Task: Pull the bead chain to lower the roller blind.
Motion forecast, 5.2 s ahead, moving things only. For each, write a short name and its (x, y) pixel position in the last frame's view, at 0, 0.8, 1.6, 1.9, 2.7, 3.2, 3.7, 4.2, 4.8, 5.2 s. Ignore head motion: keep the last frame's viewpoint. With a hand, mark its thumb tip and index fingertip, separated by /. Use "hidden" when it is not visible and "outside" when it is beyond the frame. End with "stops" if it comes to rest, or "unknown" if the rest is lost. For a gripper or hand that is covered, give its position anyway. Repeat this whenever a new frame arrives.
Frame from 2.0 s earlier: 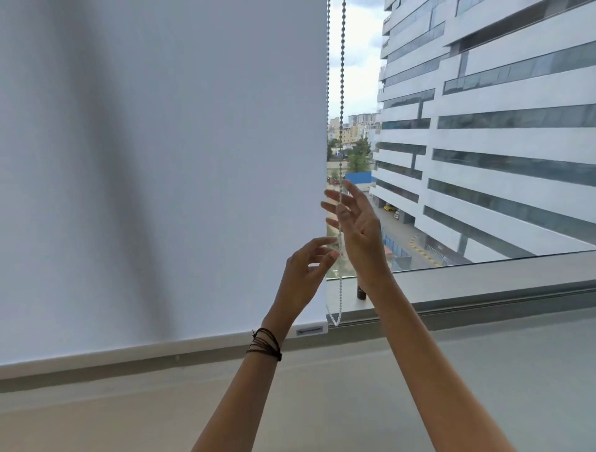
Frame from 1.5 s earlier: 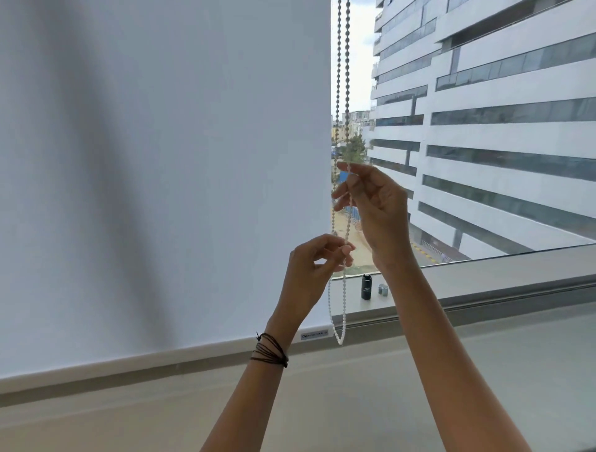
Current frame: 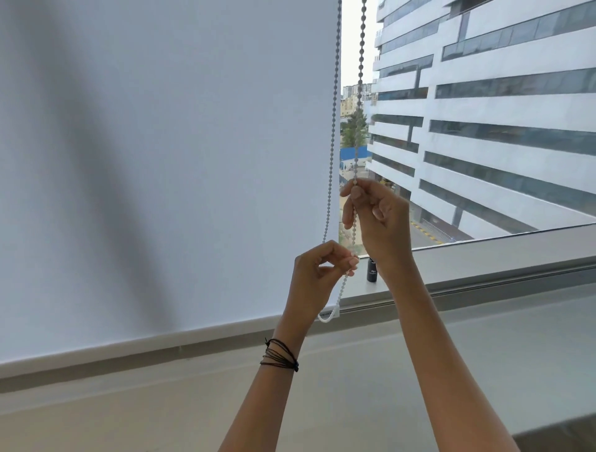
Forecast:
white bead chain: (357, 158) (357, 174) (351, 199) (351, 195) (341, 175) (343, 171) (340, 185) (350, 173) (361, 189) (355, 158)
white roller blind: (170, 172) (175, 183) (177, 170) (180, 167) (176, 165) (177, 155) (166, 144) (166, 144) (159, 141) (163, 139)
left hand: (353, 258)/(351, 262) (353, 292)/(349, 299) (355, 139)/(357, 126) (352, 143)/(368, 147) (339, 213)/(353, 218) (338, 247)/(354, 251) (335, 245)/(350, 252) (334, 247)/(349, 252) (345, 264)/(359, 269) (340, 280)/(352, 287)
right hand: (354, 182)/(342, 189) (352, 234)/(342, 244) (349, 244)/(340, 255) (350, 246)/(340, 255) (341, 293)/(341, 300) (339, 309)/(338, 314) (340, 134)/(334, 113) (359, 123)/(342, 127) (367, 138)/(351, 148) (358, 172)/(344, 187)

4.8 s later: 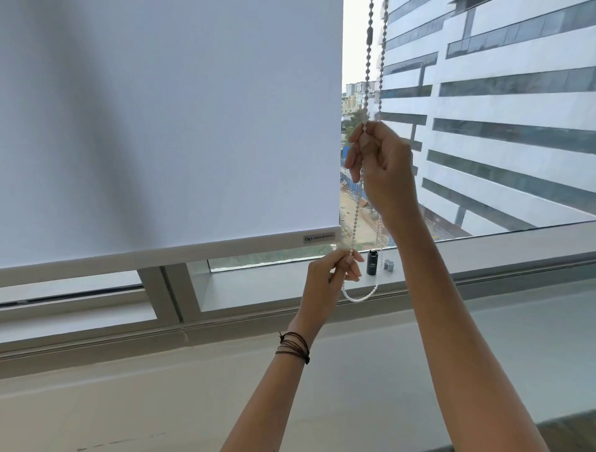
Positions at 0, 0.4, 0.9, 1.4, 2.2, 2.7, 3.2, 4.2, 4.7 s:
white bead chain: (360, 182) (354, 153) (350, 156) (351, 144) (350, 127) (343, 121) (337, 148) (337, 150) (344, 114)
white roller blind: (170, 132) (174, 130) (170, 117) (140, 79) (140, 79) (119, 36) (131, 53) (157, 49) (140, 22)
left hand: (344, 255)/(358, 260) (340, 271)/(351, 277) (332, 289)/(343, 296) (323, 155)/(336, 150) (355, 76)/(360, 75) (340, 87)/(351, 87) (336, 121)/(346, 122) (336, 217)/(343, 218) (339, 221)/(346, 223)
right hand: (365, 132)/(351, 142) (357, 165)/(344, 180) (351, 200)/(339, 214) (351, 202)/(339, 216) (350, 154)/(335, 159) (345, 160)/(332, 177) (340, 186)/(330, 200) (336, 258)/(332, 270) (352, 233)/(336, 217)

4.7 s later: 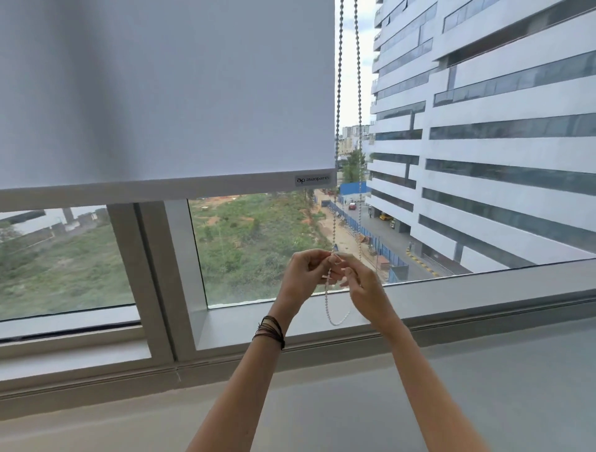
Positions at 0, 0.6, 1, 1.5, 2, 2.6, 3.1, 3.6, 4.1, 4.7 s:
white bead chain: (336, 163) (344, 160) (346, 63) (332, 57) (315, 63) (315, 116) (318, 155) (321, 130) (322, 151) (321, 156)
white roller blind: (168, 100) (121, 30) (121, 30) (121, 30) (120, 15) (124, 10) (134, 7) (145, 10) (160, 25) (155, 23)
left hand: (334, 259)/(340, 261) (334, 255)/(337, 258) (324, 183)/(335, 175) outside outside (312, 30)/(327, 39) (315, 101)/(330, 108) (317, 150)/(329, 157) (317, 186)/(328, 190) (315, 203)/(327, 207)
right hand: (346, 270)/(330, 254) (347, 87)/(333, 85) (347, 81)/(325, 94) (333, 72)/(314, 98) (314, 83)/(300, 108) (315, 138)/(305, 159) (317, 186)/(309, 206) (316, 224)/(312, 241) (321, 253)/(316, 269) (315, 268)/(308, 283)

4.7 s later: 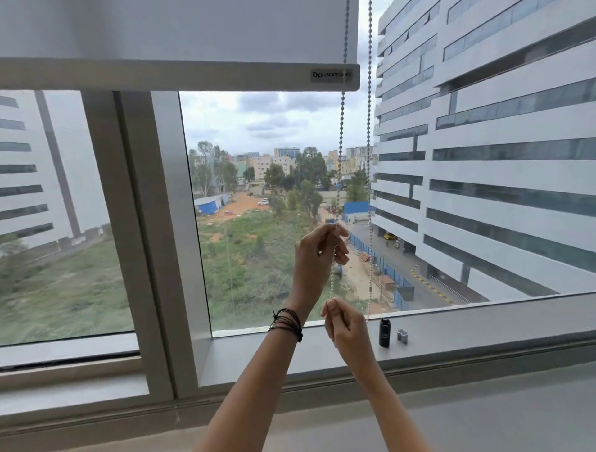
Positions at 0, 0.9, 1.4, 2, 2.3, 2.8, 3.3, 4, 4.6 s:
white bead chain: (339, 182) (347, 177) (373, 153) (398, 22) (402, 26) (377, 43) (348, 91) (358, 107) (357, 147)
white roller blind: (179, 45) outside outside outside outside outside outside outside outside
left hand: (332, 231)/(345, 236) (341, 233)/(352, 242) (350, 223)/(364, 228) (368, 34)/(376, 35) outside outside (353, 38)/(361, 48) (355, 127)/(364, 131) (351, 168)/(361, 169)
right hand: (331, 301)/(323, 317) (352, 156)/(354, 141) (382, 55)/(363, 53) (399, 39)/(377, 64) (402, 40)/(393, 77) (380, 57)/(374, 91) (351, 96)/(346, 126) (353, 174)/(346, 193) (351, 210)/(346, 227)

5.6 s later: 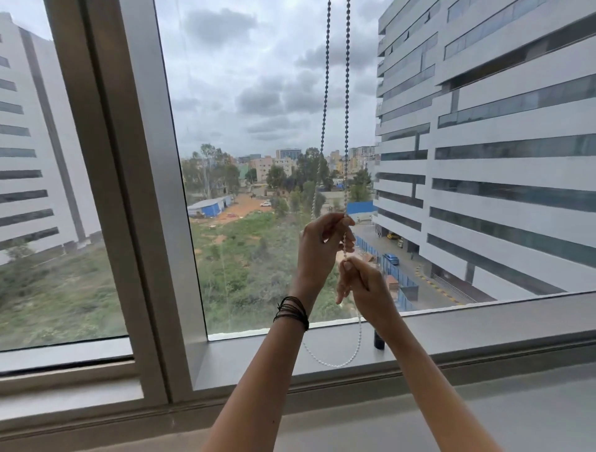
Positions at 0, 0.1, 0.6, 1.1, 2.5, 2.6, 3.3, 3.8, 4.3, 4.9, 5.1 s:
white bead chain: (346, 186) (347, 190) (344, 192) (355, 196) (368, 130) (366, 131) (343, 52) (336, 63) (332, 101) (318, 115) (314, 116)
left hand: (341, 224)/(350, 226) (342, 235)/(350, 236) (339, 276)/(348, 279) (352, 296)/(362, 301) (338, 194)/(348, 187) (330, 137)/(342, 135) outside outside/(349, 0) (329, 44)/(345, 50) (313, 67)/(329, 68) (311, 61)/(326, 66)
right hand: (346, 262)/(342, 278) (347, 272)/(343, 288) (344, 312)/(342, 328) (355, 335)/(357, 353) (358, 71)/(342, 81) (358, 73)/(345, 84) (339, 65)/(328, 86) (336, 77)/(328, 99) (330, 119)/(324, 137) (317, 134)/(311, 151) (314, 134)/(307, 151)

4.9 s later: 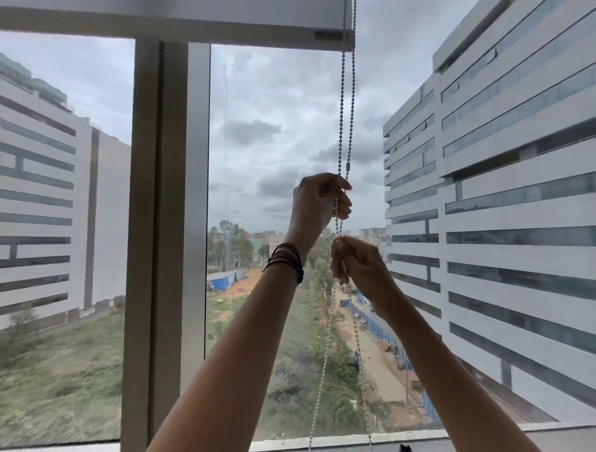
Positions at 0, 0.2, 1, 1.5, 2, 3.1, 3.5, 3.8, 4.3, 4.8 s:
white bead chain: (337, 226) (334, 227) (333, 258) (341, 283) (343, 271) (344, 317) (349, 323) (351, 334) (352, 340) (372, 354)
white roller blind: (177, 21) (173, 20) (330, 25) hidden hidden hidden hidden hidden hidden hidden
left hand: (333, 188)/(347, 190) (332, 185)/(344, 189) (331, 229)/(344, 233) (339, 265)/(351, 270) (337, 306)/(350, 310) (337, 391)/(346, 401) (340, 444)/outside (345, 448)/outside outside outside
right hand: (336, 241)/(330, 257) (333, 241)/(327, 257) (333, 283)/(328, 299) (342, 321)/(336, 338) (344, 362)/(338, 379) (342, 450)/outside outside outside outside (370, 432)/(360, 436)

